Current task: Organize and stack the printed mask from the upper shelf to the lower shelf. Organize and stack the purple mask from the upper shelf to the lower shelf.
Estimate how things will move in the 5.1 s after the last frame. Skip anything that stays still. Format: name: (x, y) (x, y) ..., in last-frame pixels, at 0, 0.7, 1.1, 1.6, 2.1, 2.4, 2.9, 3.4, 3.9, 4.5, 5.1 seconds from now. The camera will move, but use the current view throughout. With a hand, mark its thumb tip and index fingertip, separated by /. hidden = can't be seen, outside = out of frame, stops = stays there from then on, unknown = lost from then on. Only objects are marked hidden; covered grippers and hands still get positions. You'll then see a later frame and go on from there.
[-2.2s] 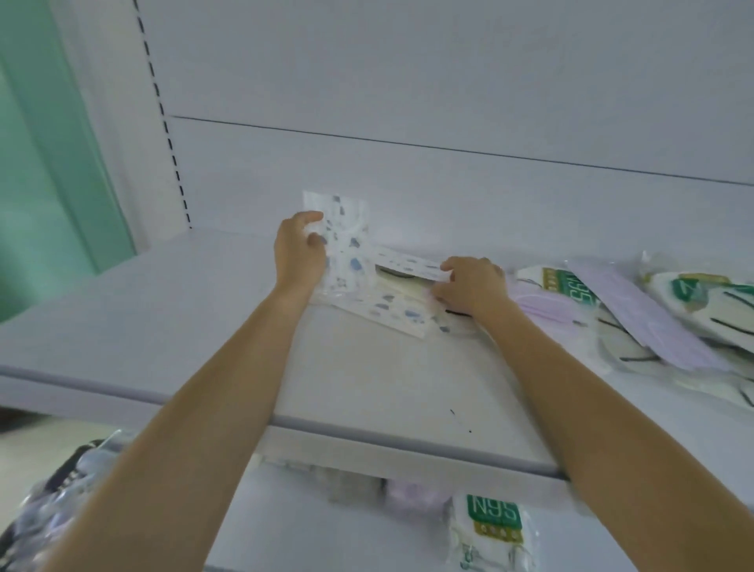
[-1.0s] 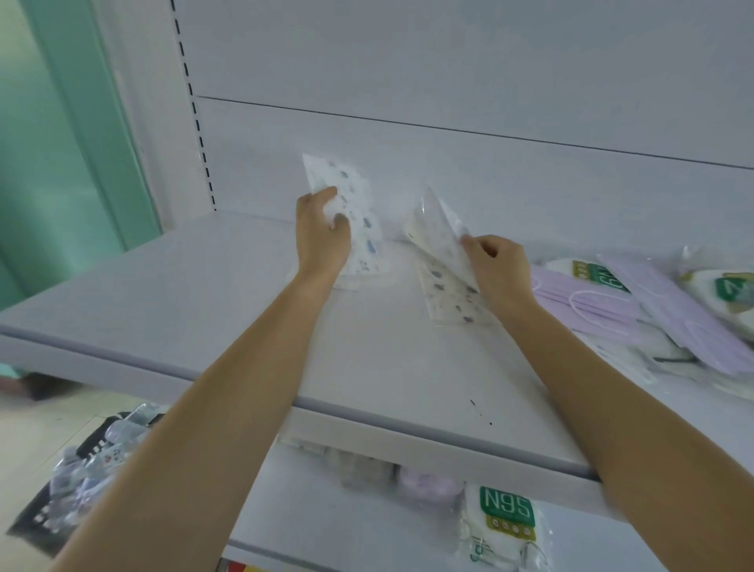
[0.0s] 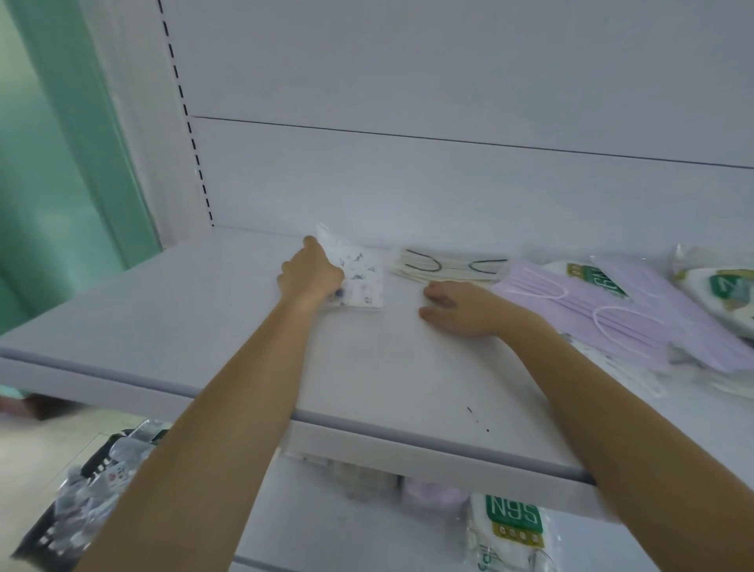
stack of printed masks: (353, 271) (338, 210) (408, 246) (426, 250) (403, 373) (301, 562) (312, 493) (315, 408) (317, 406) (314, 458) (314, 458)
left hand: (330, 275)/(310, 245) (315, 219)/(283, 186) (402, 230)/(409, 220) (415, 266)/(387, 207) (369, 404)/(308, 314) outside/(256, 526) (291, 523)/(302, 482) (302, 430)/(309, 407) (304, 423)/(307, 402) (291, 531)/(305, 490) (458, 345)/(464, 327)
right hand: (420, 308)/(429, 305) (434, 259)/(446, 276) (417, 256)/(410, 284) (445, 257)/(444, 246) (434, 382)/(482, 308) outside/(377, 472) (344, 529)/(334, 499) (332, 420)/(333, 404) (332, 423)/(342, 400) outside/(320, 513) (548, 380)/(558, 368)

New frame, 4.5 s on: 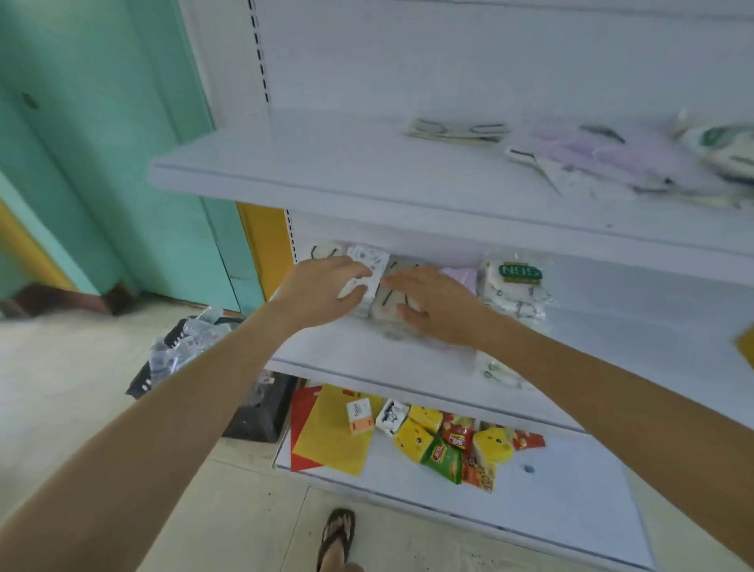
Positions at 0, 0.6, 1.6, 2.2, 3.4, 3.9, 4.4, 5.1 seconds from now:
stack of purple masks: (589, 153) (589, 153) (569, 88) (540, 138) (530, 100) (639, 127) (568, 147) (613, 154)
left hand: (366, 279)/(371, 265) (484, 164)/(488, 157) (534, 86)/(521, 96) (532, 132)/(531, 98) (507, 96)/(520, 74) (609, 115)/(622, 95) (548, 132)/(541, 119) (594, 134)/(601, 125)
right hand: (398, 303)/(382, 276) (550, 188)/(559, 191) (583, 101)/(593, 81) (635, 133)/(644, 137) (622, 140)/(631, 144) outside (640, 158)/(630, 156) (635, 178)/(656, 176)

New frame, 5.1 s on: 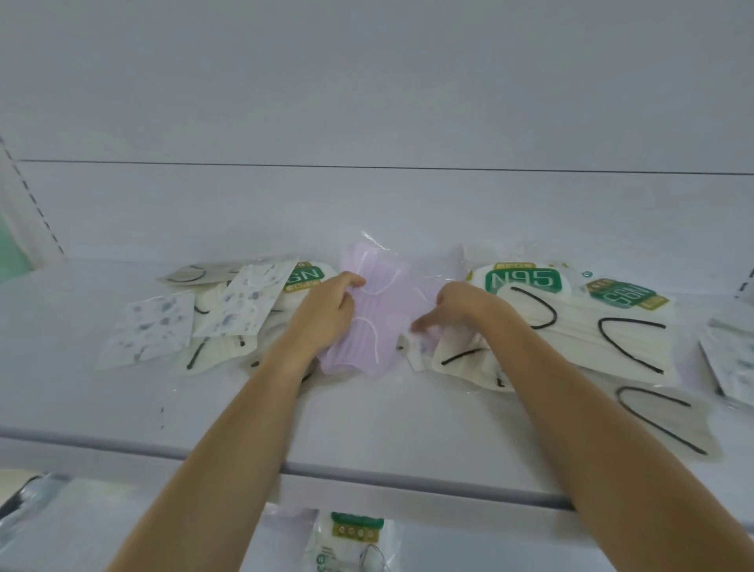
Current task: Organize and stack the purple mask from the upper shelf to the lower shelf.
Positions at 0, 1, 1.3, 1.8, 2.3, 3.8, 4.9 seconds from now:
stack of purple masks: (371, 309) (378, 268) (455, 261) (442, 288) (509, 254) (508, 290) (510, 309)
N95 mask pack: (521, 281) (521, 281) (508, 284) (449, 284) (391, 284) stops
N95 mask pack: (624, 296) (624, 296) (624, 296) (590, 303) hidden hidden hidden
white mask with black loops: (583, 331) (583, 331) (534, 360) (370, 357) stops
left hand: (343, 291)/(359, 277) (359, 281)/(350, 227) (433, 273)/(430, 235) (420, 295)/(417, 258) (481, 269)/(485, 222) (495, 276)/(512, 271) (483, 304)/(507, 274)
right hand: (411, 327)/(438, 321) (496, 266)/(513, 241) (502, 314)/(507, 297) (593, 329)/(615, 305) (610, 310)/(617, 291) (710, 258)/(738, 254) (619, 333)/(620, 332)

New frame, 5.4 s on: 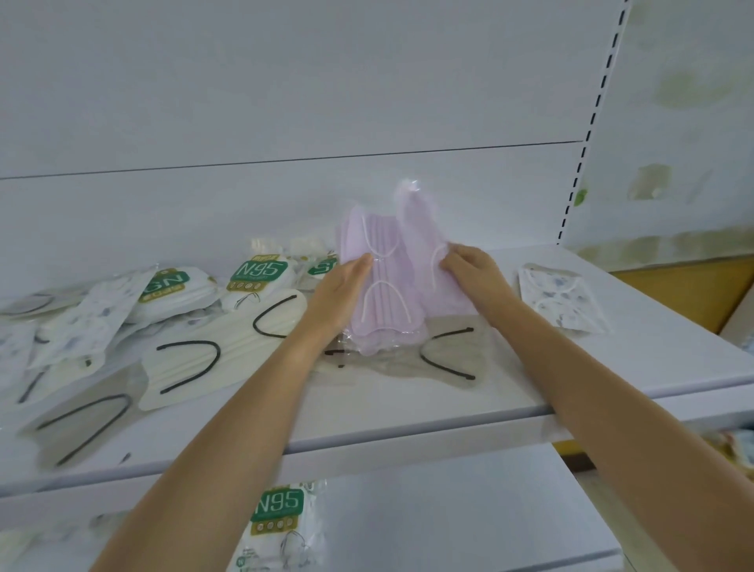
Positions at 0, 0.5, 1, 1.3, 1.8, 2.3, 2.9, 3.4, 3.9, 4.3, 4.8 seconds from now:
stack of purple masks: (379, 281) (386, 281) (349, 257) (352, 261) (358, 264) (359, 264) (360, 214) outside outside (144, 505) (205, 470)
left hand: (370, 253)/(376, 270) (379, 261)/(392, 274) (328, 274)/(335, 235) (340, 262)/(350, 236) (345, 282)/(348, 273) (345, 280)/(314, 218) (346, 231)/(324, 187) outside outside (135, 526)/(124, 474) (202, 475)/(209, 455)
right hand: (443, 258)/(440, 272) (409, 273)/(414, 285) (456, 288)/(449, 289) (465, 239)/(473, 228) (430, 279)/(423, 269) (454, 281)/(459, 278) (381, 245)/(404, 186) outside/(41, 370) outside (177, 534)/(185, 497) (214, 494)/(225, 468)

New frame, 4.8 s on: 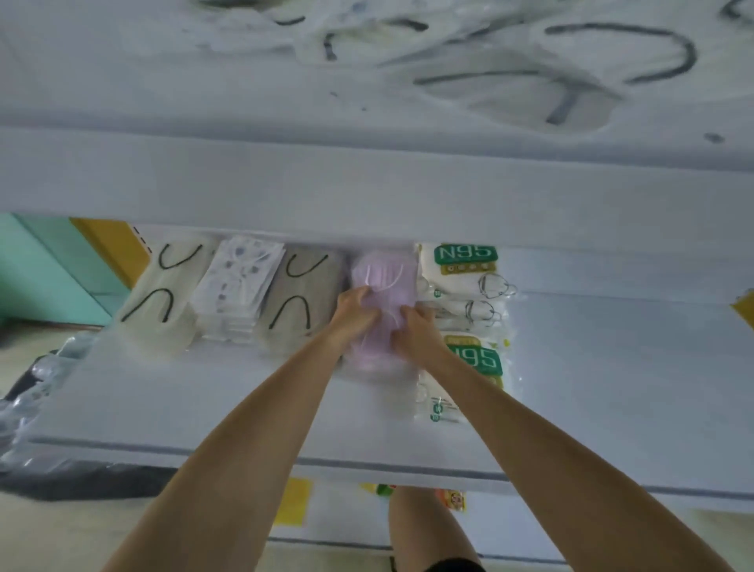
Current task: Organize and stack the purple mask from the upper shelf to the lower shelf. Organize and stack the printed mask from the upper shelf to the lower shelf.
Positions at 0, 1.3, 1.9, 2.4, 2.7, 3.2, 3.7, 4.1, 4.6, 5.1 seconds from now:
stack of purple masks: (383, 307) (379, 299) (384, 329) stops
bunch of printed masks: (194, 32) (194, 32) (194, 32) (194, 32) (194, 32) (194, 32) (216, 45) outside outside outside
white mask with black loops: (660, 47) (660, 47) (660, 47) (660, 47) outside outside outside outside outside outside
left hand: (374, 313)/(374, 295) (371, 294)/(366, 264) (197, 403)/(240, 346) outside (485, 29)/(431, 72) outside (226, 30)/outside outside outside outside
right hand: (396, 334)/(400, 311) (380, 364)/(384, 306) (301, 495)/(262, 355) (615, 106)/(576, 61) (690, 66)/(661, 105) (613, 53)/(597, 78) outside outside (549, 9)/(590, 13) outside

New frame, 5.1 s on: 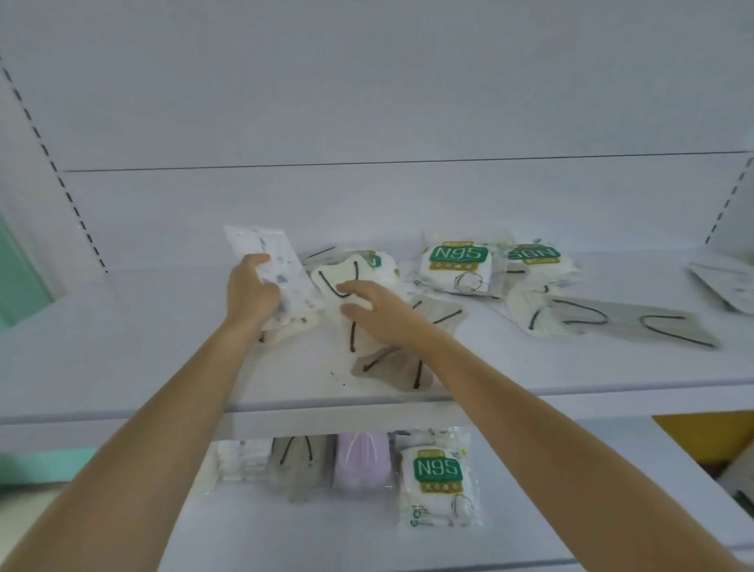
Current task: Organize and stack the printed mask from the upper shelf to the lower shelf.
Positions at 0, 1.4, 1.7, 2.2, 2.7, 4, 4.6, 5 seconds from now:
bunch of printed masks: (277, 274) (309, 286) (321, 281) (465, 265) (646, 268) (468, 263) (404, 270) (388, 278)
N95 mask pack: (534, 259) (534, 259) (534, 259) (534, 259) (534, 259) (534, 259) (586, 256) (605, 259)
white mask with black loops: (353, 298) (233, 307) stops
left hand: (262, 287)/(261, 255) (291, 300)/(306, 269) (306, 296)/(316, 260) (477, 262)/(467, 244) (616, 269)/(626, 232) (446, 262)/(457, 265) (388, 268)/(392, 268) (368, 276)/(376, 273)
right hand: (343, 305)/(338, 286) (450, 333)/(450, 320) (442, 346)/(433, 319) (483, 265)/(489, 253) (715, 309)/(746, 296) (609, 293)/(603, 274) (614, 254)/(596, 258) (454, 305)/(442, 275)

